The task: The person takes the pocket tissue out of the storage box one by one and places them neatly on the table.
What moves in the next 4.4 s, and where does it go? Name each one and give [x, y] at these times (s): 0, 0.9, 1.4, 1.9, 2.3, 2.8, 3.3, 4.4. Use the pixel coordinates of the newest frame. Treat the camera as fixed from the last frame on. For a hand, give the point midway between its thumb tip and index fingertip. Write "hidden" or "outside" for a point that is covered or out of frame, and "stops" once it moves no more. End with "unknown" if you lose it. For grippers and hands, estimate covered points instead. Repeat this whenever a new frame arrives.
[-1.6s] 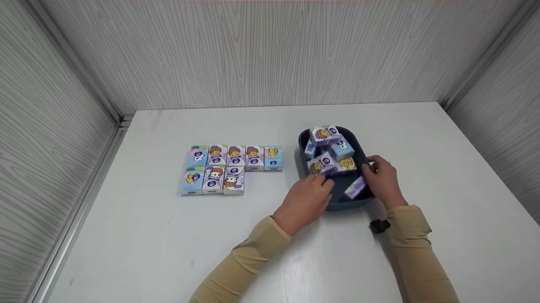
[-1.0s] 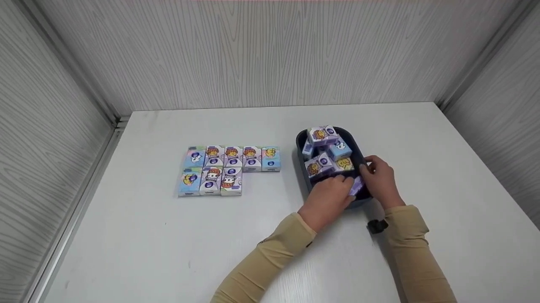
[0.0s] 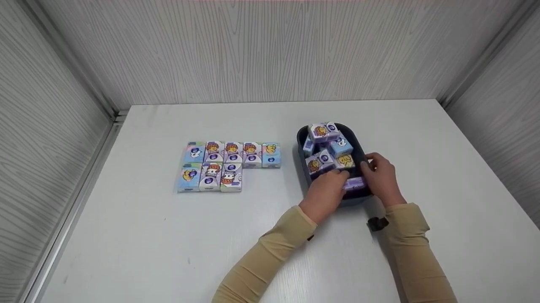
purple tissue pack with yellow chick: [354, 183] [348, 177] [343, 175] [326, 170] [306, 167] [279, 174] hidden [252, 172]
left hand: [343, 180] [338, 172] [334, 172] [316, 168] [296, 166] [275, 172] [282, 191] [264, 182]

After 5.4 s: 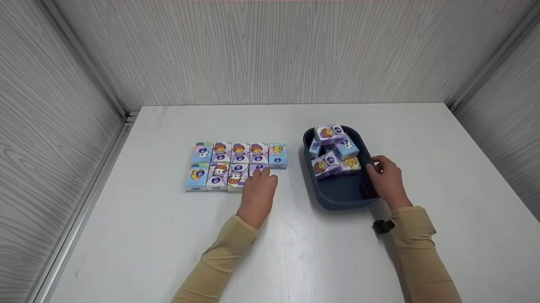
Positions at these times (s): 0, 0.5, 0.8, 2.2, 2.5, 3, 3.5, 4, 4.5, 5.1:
purple tissue pack with cartoon lion: [326, 165] [326, 165] [326, 165] [335, 168] [336, 171] [341, 172] [343, 169] [340, 164] [325, 160] [303, 167]
left hand: [268, 182] [282, 175] [302, 168] [325, 161] [327, 165] [334, 162] [338, 163] [332, 158] [321, 155] [297, 161]

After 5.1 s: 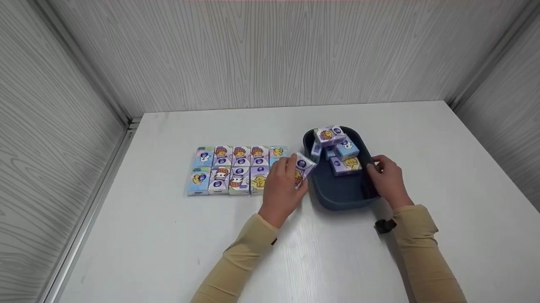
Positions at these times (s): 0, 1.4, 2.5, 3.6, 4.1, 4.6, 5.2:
purple tissue pack with cartoon lion: [303, 169] [290, 181] [278, 174] [277, 171] [277, 176] stops
left hand: [297, 163] [292, 191] [285, 184] [286, 177] [309, 153] [320, 137] [323, 141]

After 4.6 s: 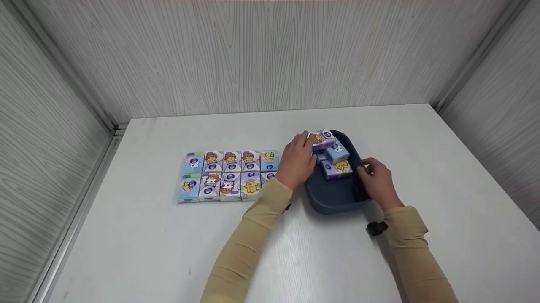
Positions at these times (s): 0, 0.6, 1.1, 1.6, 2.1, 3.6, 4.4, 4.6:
purple tissue pack with cartoon lion: [321, 139] [320, 140] [319, 145] [315, 144] [300, 155] [199, 220] [188, 217] [188, 214]
left hand: [311, 141] [314, 145] [311, 143] [309, 143] [295, 152] [198, 217] [186, 218] [186, 216]

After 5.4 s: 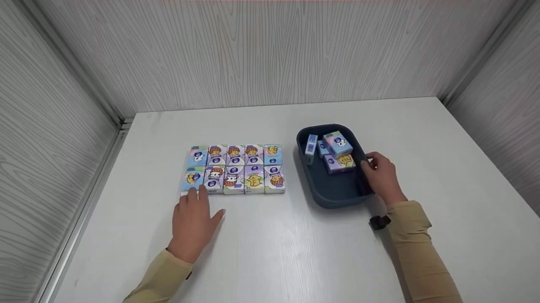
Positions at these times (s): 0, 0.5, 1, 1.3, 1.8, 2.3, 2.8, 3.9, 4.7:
blue tissue pack with yellow cartoon: [310, 148] [310, 148] [313, 140] [312, 139] [315, 142] [316, 142] [322, 136] [309, 167] [246, 200]
left hand: [210, 196] [277, 168] [317, 146] [318, 143] [316, 145] [320, 145] [322, 138] [301, 168] [242, 205]

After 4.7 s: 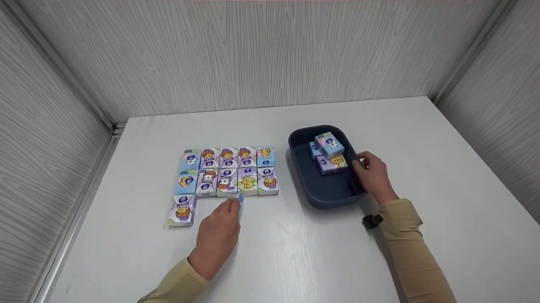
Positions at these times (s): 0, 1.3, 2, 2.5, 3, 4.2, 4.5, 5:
blue tissue pack with yellow cartoon: [240, 202] [204, 203] [204, 208] stops
blue tissue pack with white cartoon: [329, 144] [329, 144] [329, 144] [329, 144] [329, 143] [323, 156] [323, 153] [316, 158]
left hand: [235, 208] [209, 218] [269, 192] [320, 168] [332, 159] [329, 160] [330, 156] [320, 168]

